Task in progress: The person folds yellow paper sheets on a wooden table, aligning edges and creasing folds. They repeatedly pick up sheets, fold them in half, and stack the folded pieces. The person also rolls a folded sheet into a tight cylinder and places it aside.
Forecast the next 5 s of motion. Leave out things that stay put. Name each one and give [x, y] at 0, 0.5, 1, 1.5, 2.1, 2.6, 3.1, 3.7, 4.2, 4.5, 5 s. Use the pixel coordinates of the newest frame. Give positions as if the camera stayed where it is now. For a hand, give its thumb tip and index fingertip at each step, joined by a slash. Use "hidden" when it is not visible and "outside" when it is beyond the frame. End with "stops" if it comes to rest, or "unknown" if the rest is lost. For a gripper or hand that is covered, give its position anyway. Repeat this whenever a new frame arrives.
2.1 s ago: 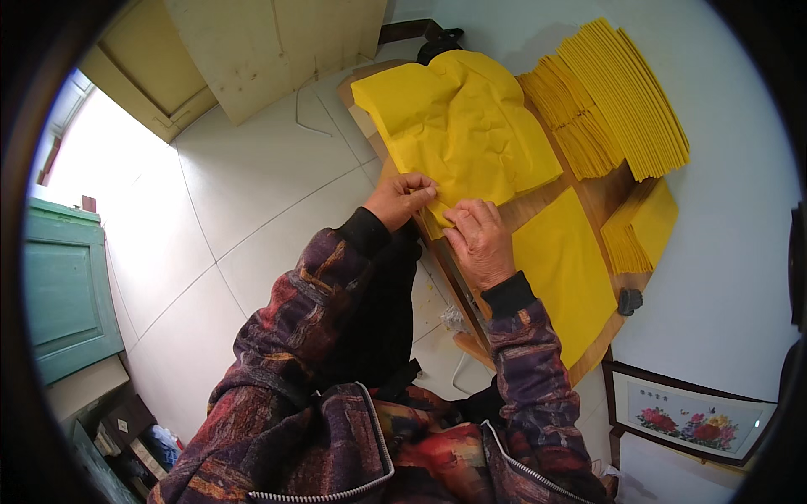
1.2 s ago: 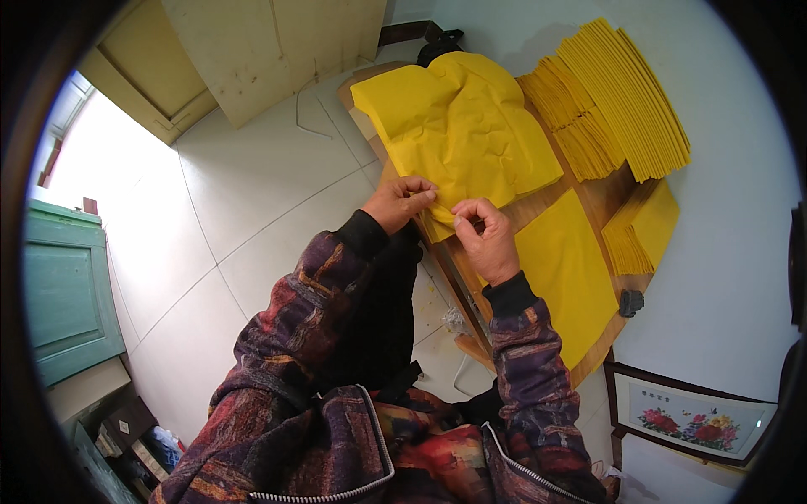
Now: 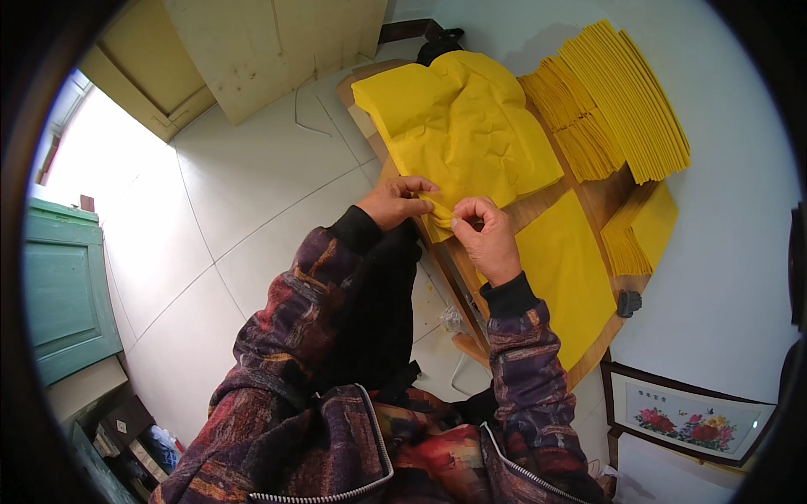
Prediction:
right hand: [455, 221]/[458, 219] [456, 215]/[458, 220] [462, 198]/[464, 208] [458, 233]/[468, 219] [456, 226]/[457, 222] [458, 231]/[464, 228] [445, 224]/[453, 224] [456, 233]/[454, 220] [456, 225]/[459, 223] [453, 224]/[458, 221] [450, 220]/[456, 219]

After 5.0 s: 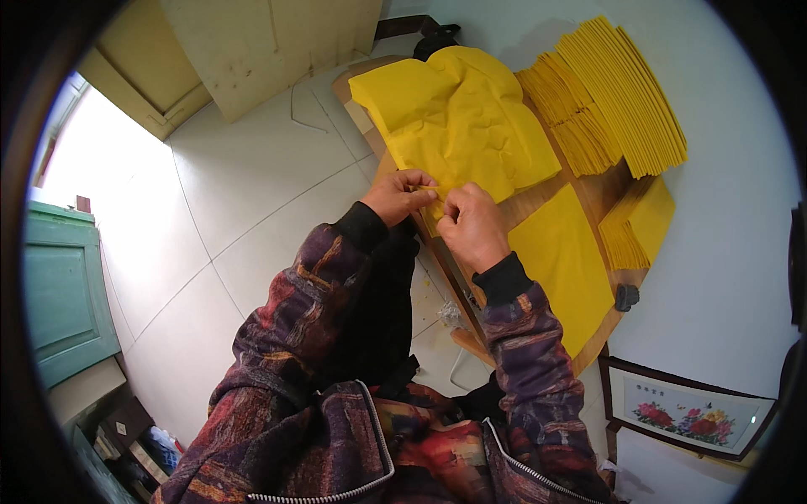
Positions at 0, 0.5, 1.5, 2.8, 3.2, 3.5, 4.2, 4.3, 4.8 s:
left hand: [434, 196]/[436, 192] [435, 194]/[437, 194] [438, 193]/[438, 190] [419, 185]/[419, 188] [430, 187]/[431, 188] [432, 191]/[434, 190] [432, 198]/[436, 194] [434, 201]/[437, 195] [435, 194]/[434, 193]
right hand: [448, 214]/[455, 213] [451, 208]/[457, 209] [457, 209]/[458, 205] [629, 288]/[629, 292] [460, 236]/[458, 218] [457, 225]/[452, 213] [458, 213]/[464, 211] [459, 213]/[465, 212] [457, 221]/[458, 201]

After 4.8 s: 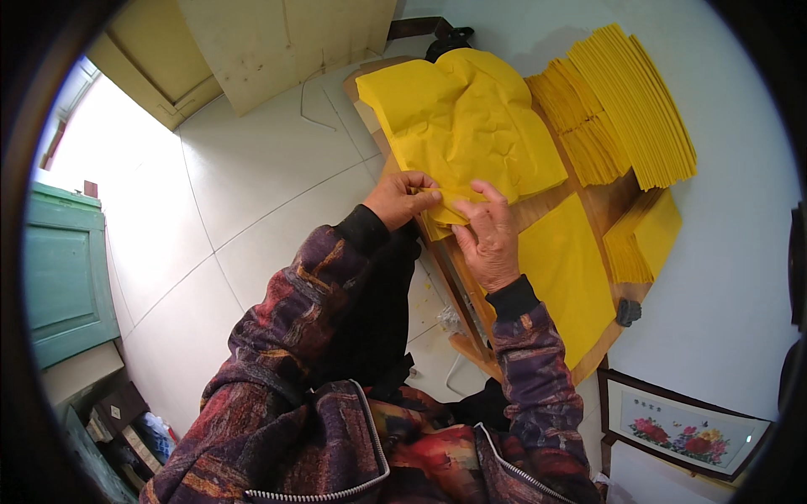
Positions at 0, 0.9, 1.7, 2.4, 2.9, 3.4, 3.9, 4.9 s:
wrinkled yellow paper sheets: [463, 130] [464, 128] [473, 126] [584, 301] [569, 479] [571, 471] [555, 471] [664, 316]
left hand: [438, 197]/[437, 196] [432, 202]/[438, 195] [424, 201]/[418, 159] [416, 233]/[487, 214] [490, 350]/[511, 323] [491, 471]/[538, 425] [489, 437]/[491, 427] [708, 234]/[717, 231]
right hand: [458, 226]/[460, 206] [462, 215]/[467, 213] [447, 203]/[452, 198] [657, 424]/[674, 433] outside [636, 487]/[640, 490] [634, 488]/[640, 489] [696, 412]/[696, 413]

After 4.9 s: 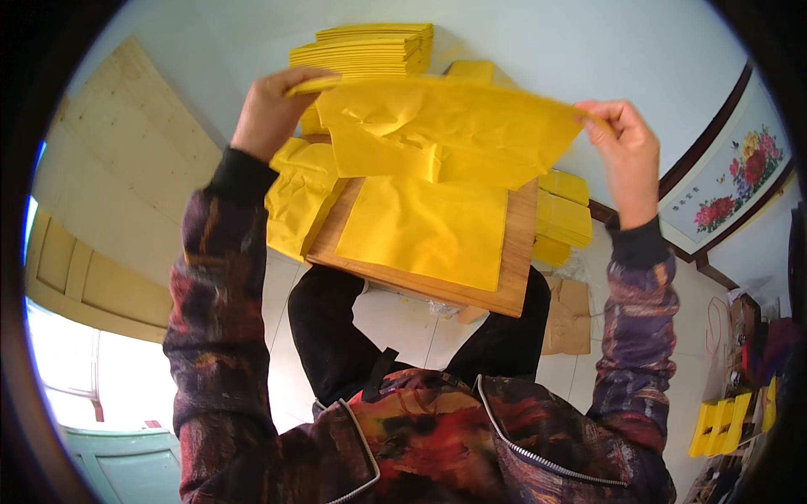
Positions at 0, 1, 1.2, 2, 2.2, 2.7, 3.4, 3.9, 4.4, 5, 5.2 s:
wrinkled yellow paper sheets: [441, 130] [434, 205] [434, 205] [432, 214] stops
left hand: [317, 92]/[328, 78] [349, 233]/[363, 224] [349, 233]/[364, 224] [340, 240]/[352, 233] [341, 248]/[352, 242] [340, 250]/[352, 244] [421, 282]/[425, 252] [422, 278]/[425, 246] [424, 283]/[425, 251] [427, 278]/[429, 245] [426, 274]/[428, 242]
right hand: [587, 118]/[590, 119] [488, 269]/[488, 261] [489, 268]/[490, 263] [493, 280]/[495, 276] [488, 285]/[491, 281] [486, 291]/[488, 288] [443, 267]/[442, 254] [469, 231]/[465, 216] [473, 232]/[471, 216] [450, 256]/[446, 236] [455, 251]/[455, 233]

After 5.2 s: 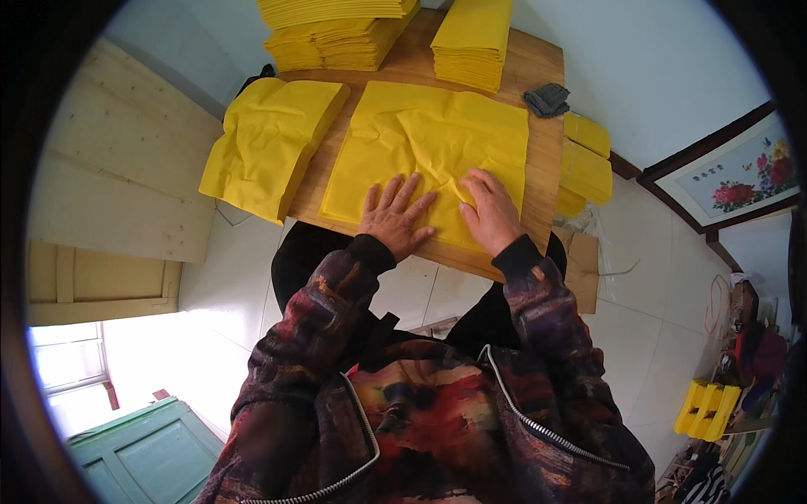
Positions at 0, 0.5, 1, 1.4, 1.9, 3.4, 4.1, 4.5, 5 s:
wrinkled yellow paper sheets: [431, 157] [431, 157] [437, 161] [434, 163] [436, 160] [435, 159] [435, 177] stops
left hand: [428, 230]/[431, 193] [378, 154]/[367, 129] [361, 138]/[357, 131] [351, 129]/[350, 123] [379, 212]/[394, 184] [377, 241]/[390, 205] [371, 231]/[376, 230] [365, 225]/[374, 223] [418, 254]/[423, 228]
right hand: [463, 206]/[464, 184] [521, 178]/[526, 167] [506, 176]/[516, 165] [511, 172]/[518, 163] [482, 232]/[485, 203] [469, 261]/[476, 232] [459, 264]/[459, 259] [447, 254]/[446, 251] [443, 239]/[445, 238]

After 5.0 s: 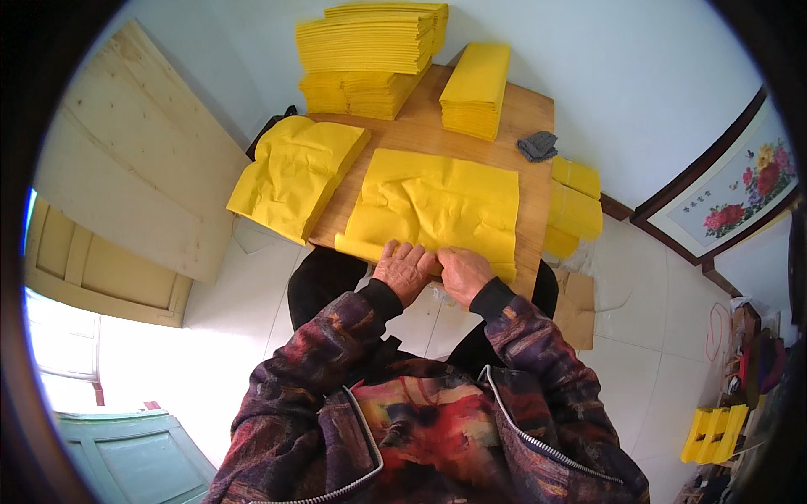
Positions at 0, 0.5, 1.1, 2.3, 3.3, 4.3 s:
wrinkled yellow paper sheets: [436, 210] [437, 222] [441, 229] [438, 237] [423, 276] [400, 298]
smooth yellow paper sheet: hidden hidden hidden [440, 266] [423, 286] [398, 301]
left hand: [423, 281]/[428, 257] [428, 289]/[436, 272] [424, 292]/[433, 273] [417, 277]/[420, 258] [401, 291]/[406, 263] [373, 296]/[382, 273]
right hand: [445, 267]/[447, 266] [437, 291]/[445, 269] [445, 288]/[449, 272] [444, 285]/[442, 265] [441, 281]/[437, 243] [414, 321]/[408, 295]

